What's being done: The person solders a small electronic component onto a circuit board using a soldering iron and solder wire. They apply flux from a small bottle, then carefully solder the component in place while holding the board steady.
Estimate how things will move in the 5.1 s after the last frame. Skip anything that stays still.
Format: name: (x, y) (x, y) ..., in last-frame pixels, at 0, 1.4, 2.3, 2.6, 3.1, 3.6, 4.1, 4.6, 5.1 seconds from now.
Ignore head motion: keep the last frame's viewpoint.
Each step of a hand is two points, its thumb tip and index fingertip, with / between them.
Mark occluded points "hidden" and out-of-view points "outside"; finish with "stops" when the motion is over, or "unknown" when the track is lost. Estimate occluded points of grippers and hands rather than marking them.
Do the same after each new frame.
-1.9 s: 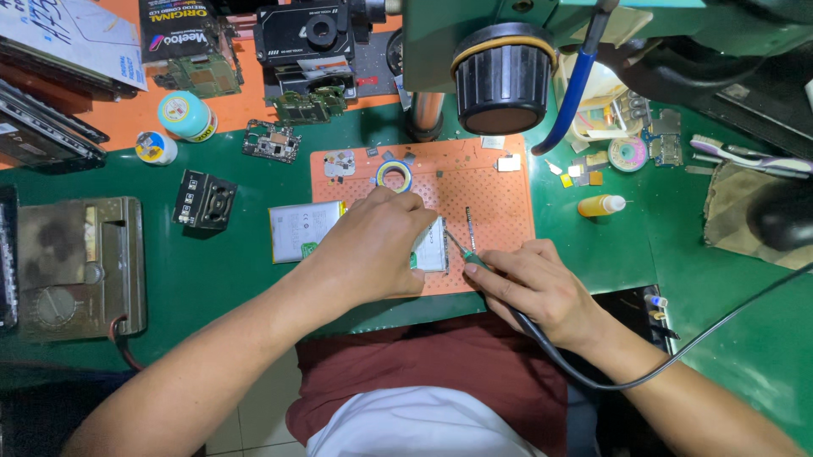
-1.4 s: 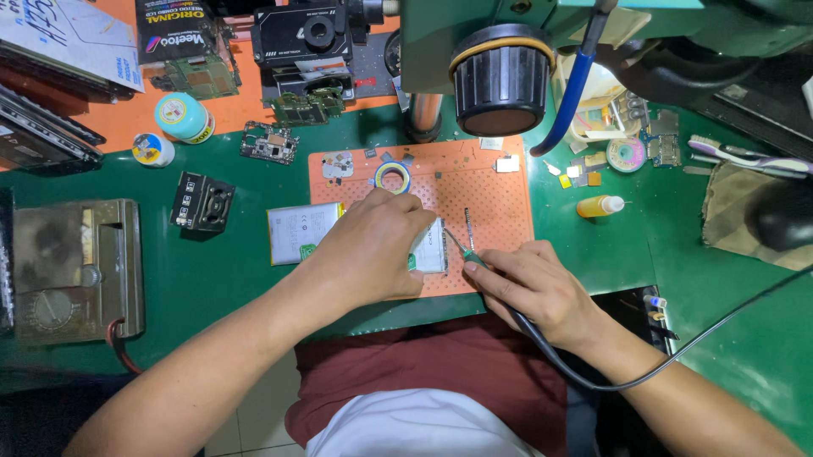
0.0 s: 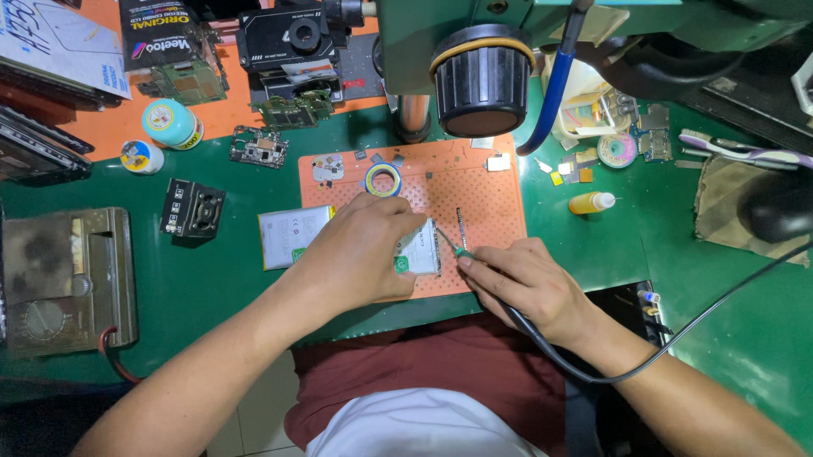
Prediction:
blue and yellow solder wire spool: (382, 180) (382, 180) (382, 180) (382, 180) (382, 180) (382, 180) (382, 177) (347, 208) (324, 206)
left hand: (411, 277)/(420, 224) (409, 278)/(420, 223) (410, 279)/(421, 224) (410, 278)/(421, 225) (409, 280)/(419, 228) (407, 279)/(418, 227) (396, 210)/(397, 187) (347, 229)/(342, 220) (414, 284)/(414, 222)

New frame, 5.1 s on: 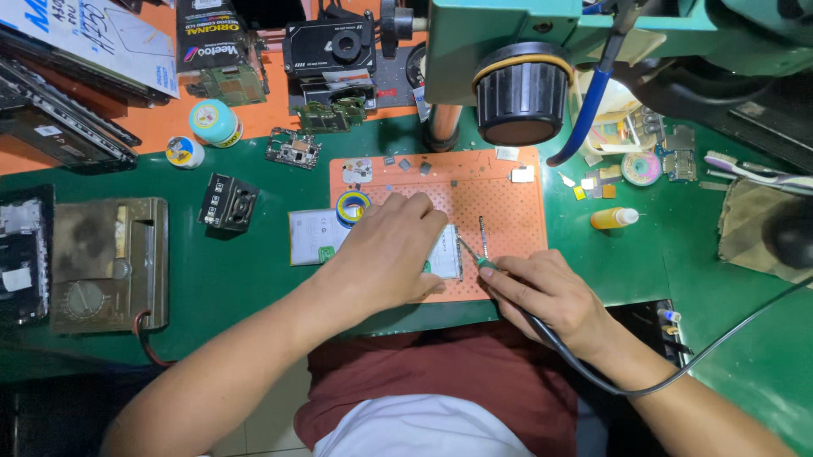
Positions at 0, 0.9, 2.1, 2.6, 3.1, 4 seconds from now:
left hand: (435, 286)/(438, 226) (438, 288)/(452, 220) stops

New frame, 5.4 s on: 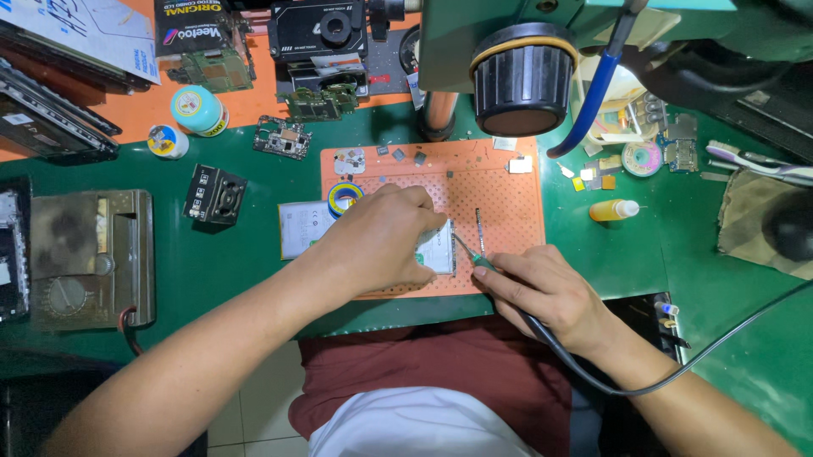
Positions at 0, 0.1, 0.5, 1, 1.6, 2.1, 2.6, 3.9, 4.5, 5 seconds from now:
soldering iron with green and black handle: (514, 300) (515, 300) (514, 299) (514, 300) (522, 315) (517, 319) (519, 318) (525, 307) (530, 310) (537, 290)
blue and yellow solder wire spool: (346, 199) (346, 199) (346, 199) (346, 199) (346, 199) (346, 199) (346, 199) (341, 198) (429, 264) (465, 277)
left hand: (428, 276)/(436, 228) (427, 277)/(435, 227) (426, 276)/(436, 230) (425, 274)/(437, 228) (424, 275)/(436, 231) (426, 275)/(434, 229) (427, 276)/(435, 230) (358, 212)/(352, 172) (447, 282)/(446, 254) (469, 286)/(483, 272)
right hand: (489, 287)/(476, 279) (488, 286)/(475, 278) (490, 284)/(480, 279) (488, 285)/(477, 277) (491, 303)/(485, 298) (491, 302)/(485, 300) (491, 303)/(485, 298) (500, 300)/(491, 289) (506, 299)/(496, 287) (503, 282)/(497, 279)

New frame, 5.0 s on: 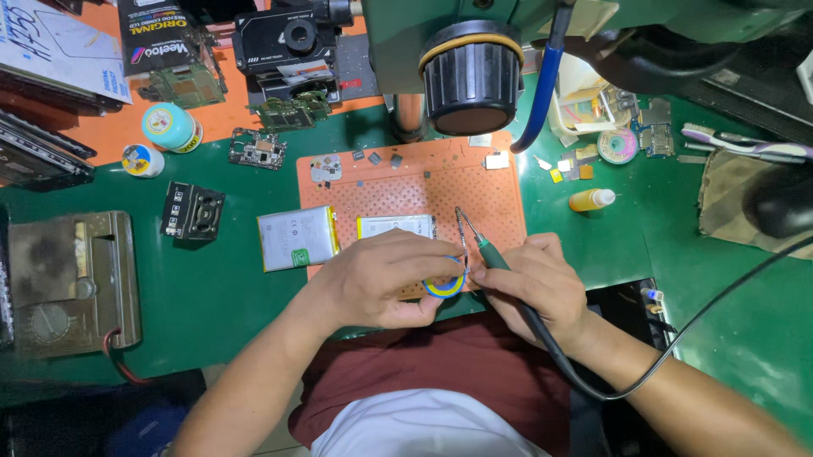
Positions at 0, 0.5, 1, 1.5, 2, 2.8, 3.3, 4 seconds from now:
soldering iron with green and black handle: (513, 287) (517, 285) (510, 304) (503, 309) (497, 306) (496, 307) (495, 303) (503, 302)
blue and yellow solder wire spool: (443, 278) (428, 271) (388, 264) (385, 266) (390, 265) (395, 265) (387, 261) (387, 262)
left hand: (445, 287)/(457, 273) (427, 291)/(415, 287) (416, 263)/(392, 263) (413, 260)/(391, 260) (416, 268)/(398, 257) (419, 266)/(405, 257) (412, 258)/(395, 251) (412, 258)/(395, 251)
right hand: (480, 281)/(472, 278) (479, 279)/(478, 275) (492, 304)/(470, 280) (485, 302)/(468, 283) (475, 302)/(465, 284) (474, 302)/(464, 287) (471, 298)/(462, 281) (483, 299)/(473, 279)

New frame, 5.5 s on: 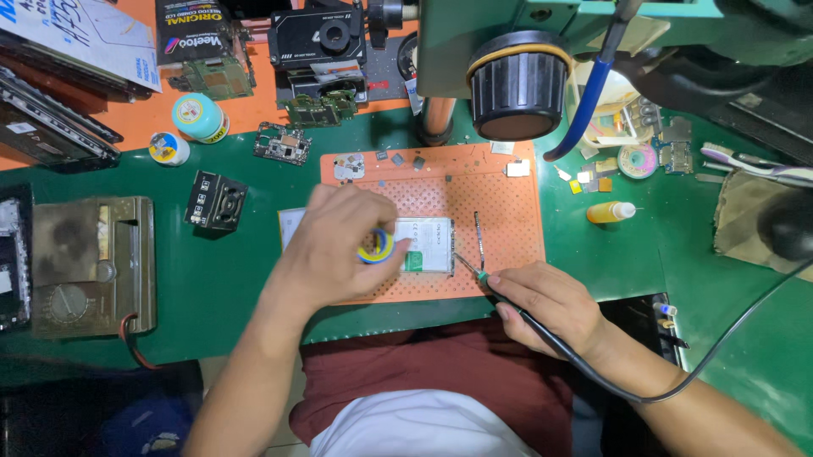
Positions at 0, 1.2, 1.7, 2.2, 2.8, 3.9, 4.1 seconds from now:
blue and yellow solder wire spool: (373, 245) (313, 228) stops
left hand: (403, 246)/(390, 232) (428, 284)/(434, 268) (430, 280)/(445, 277) (431, 280)/(453, 277) stops

